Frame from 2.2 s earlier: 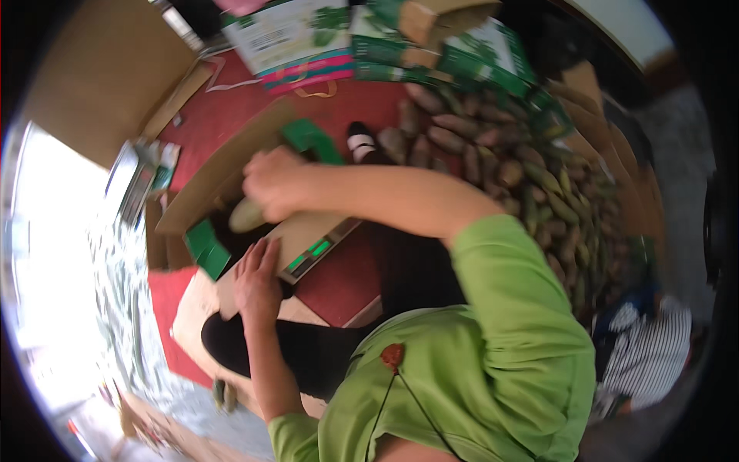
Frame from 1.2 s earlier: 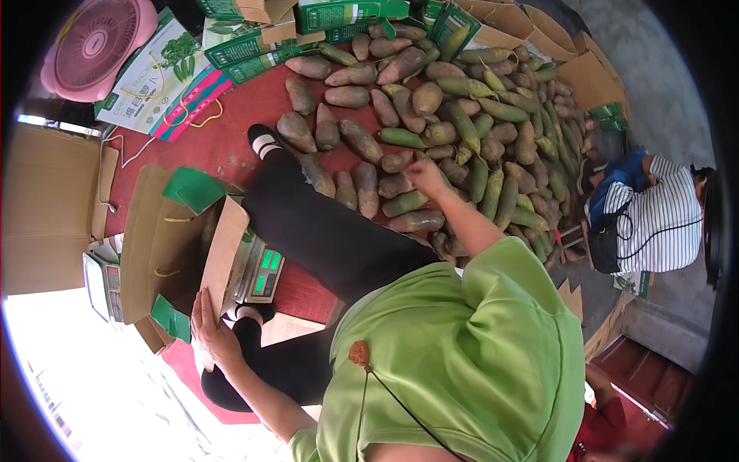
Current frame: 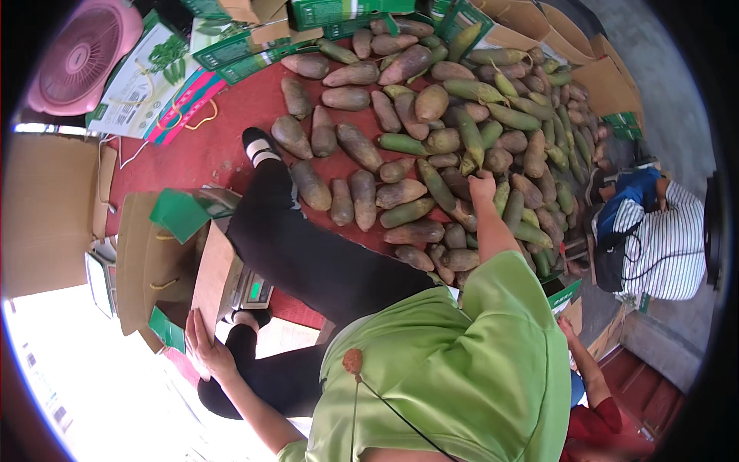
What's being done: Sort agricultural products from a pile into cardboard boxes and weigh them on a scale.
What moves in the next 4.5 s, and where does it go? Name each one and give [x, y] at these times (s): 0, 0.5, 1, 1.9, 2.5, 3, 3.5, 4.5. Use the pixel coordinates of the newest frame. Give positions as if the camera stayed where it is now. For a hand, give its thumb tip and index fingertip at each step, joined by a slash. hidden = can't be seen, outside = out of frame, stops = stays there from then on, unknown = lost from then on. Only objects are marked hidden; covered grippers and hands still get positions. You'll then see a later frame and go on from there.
green radish with yellowish tip: [469, 136] [436, 145] [295, 147] [141, 309] hidden hidden hidden hidden
brownish green radish: hidden hidden hidden [458, 170] [458, 170] [458, 170] [447, 167] [140, 195]
right hand: [477, 174]/[484, 165] [459, 132]/[464, 128] [324, 113]/[325, 103] [151, 312]/[144, 299] [360, 145]/[360, 133] [479, 175]/[486, 170] [479, 166]/[479, 171] [177, 86]/[185, 90]

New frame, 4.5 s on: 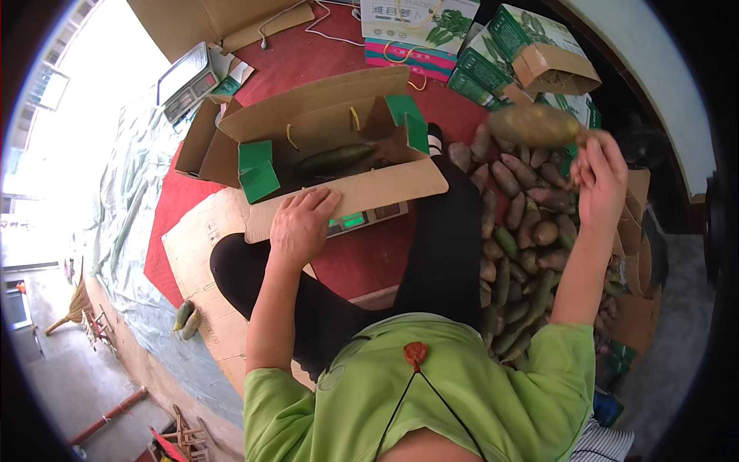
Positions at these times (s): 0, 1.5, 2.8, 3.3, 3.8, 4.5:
long curved green radish: [546, 290] [546, 290] [546, 290] [546, 290] [547, 297] [566, 291]
left hand: [325, 213]/[337, 193] [302, 208]/[320, 184] stops
right hand: [592, 137]/[582, 134] [492, 269]/[491, 267] [509, 324]/[509, 325] [508, 328]/[508, 326] [506, 318]/[504, 322] [558, 294]/[556, 297]

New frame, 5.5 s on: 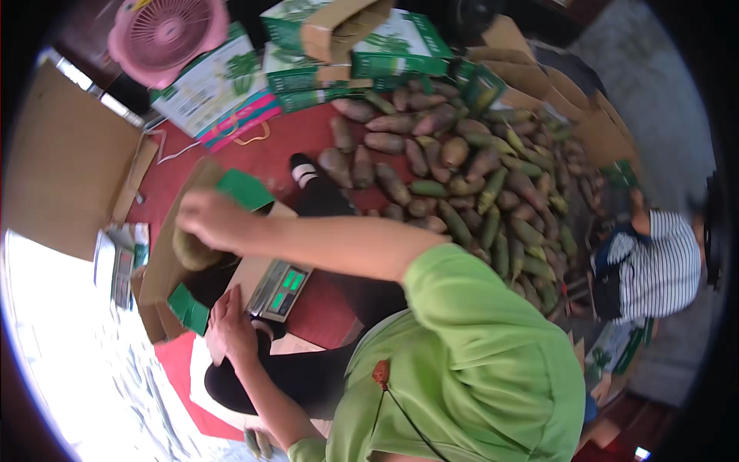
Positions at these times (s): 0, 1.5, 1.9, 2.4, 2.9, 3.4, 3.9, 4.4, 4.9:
long tapered green radish: [490, 228] [490, 228] [491, 221] [468, 236] [405, 179] [217, 212] hidden hidden hidden
right hand: [181, 225]/[185, 222] [481, 240]/[490, 244] [475, 234]/[480, 242] [458, 244]/[457, 250] [429, 215]/[427, 200] [278, 194]/[255, 173] [203, 264]/[194, 256] [405, 204]/[406, 195] [513, 225]/[516, 210]

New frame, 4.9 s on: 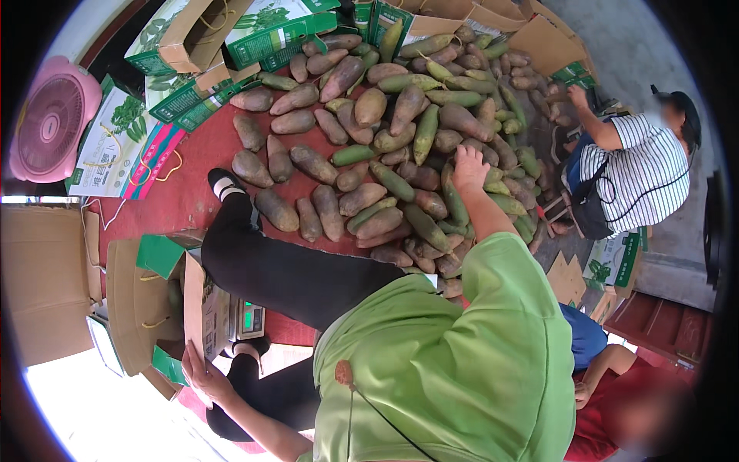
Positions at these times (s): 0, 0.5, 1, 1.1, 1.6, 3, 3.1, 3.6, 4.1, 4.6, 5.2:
thick green-brown radish: [471, 150] [467, 153] [450, 143] [445, 128] [195, 148] hidden hidden hidden hidden hidden hidden
right hand: [461, 168]/[460, 150] [472, 172]/[469, 158] [454, 160]/[462, 135] [445, 147]/[454, 122] [219, 148]/[211, 84] [374, 245]/[372, 238] [383, 249]/[382, 242] [390, 250]/[388, 246] [396, 242]/[396, 239] [443, 213]/[444, 208] [473, 227]/[470, 228]

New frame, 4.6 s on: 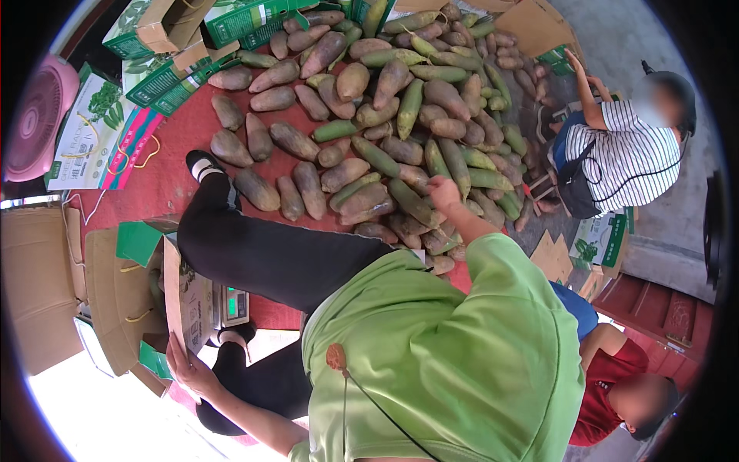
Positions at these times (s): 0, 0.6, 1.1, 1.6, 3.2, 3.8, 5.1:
small green radish: hidden hidden [461, 206] [446, 134] hidden hidden hidden
left hand: [184, 354]/[170, 333] [182, 357]/[168, 338] [189, 363]/[173, 342] [191, 348]/[175, 331] [185, 347]/[173, 334] [184, 349]/[169, 340] [170, 383]/[155, 376]
right hand: [429, 188]/[429, 184] [459, 203]/[456, 204] [458, 194]/[462, 189] [452, 134]/[457, 129] [161, 190]/[156, 187] [355, 196]/[353, 193] [149, 205]/[148, 204]

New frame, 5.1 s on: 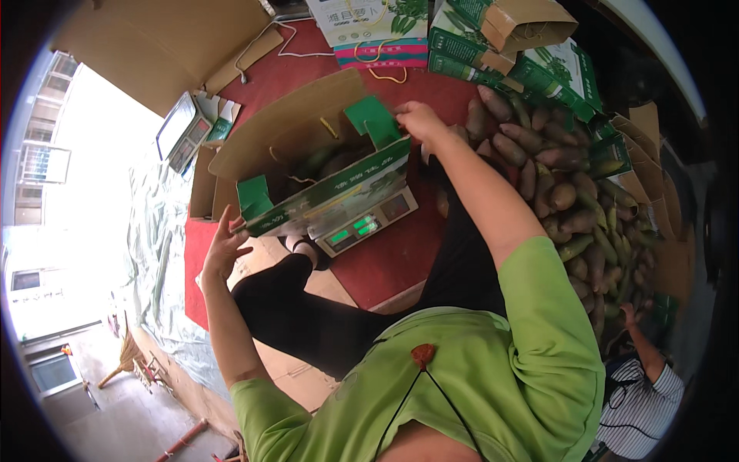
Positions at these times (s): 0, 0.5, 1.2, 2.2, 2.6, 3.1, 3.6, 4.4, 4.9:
green printed cardboard gift box: [318, 162] [305, 163] [275, 184] [274, 365] [294, 382] hidden hidden hidden hidden
left hand: [245, 230]/[228, 208] [243, 215]/[246, 201] [222, 224]/[234, 222] [215, 367]/[223, 358] [228, 352]/[226, 342] [230, 321]/[221, 313] [278, 264]/[276, 254] [307, 281]/[302, 269] [314, 282]/[312, 271]
right hand: [395, 116]/[390, 113] [392, 114]/[391, 117] [349, 101]/[347, 106] [309, 313]/[319, 306] [240, 330]/[234, 332] [297, 222]/[285, 214] [474, 207]/[471, 200] [455, 231]/[455, 227] [461, 237]/[460, 234]

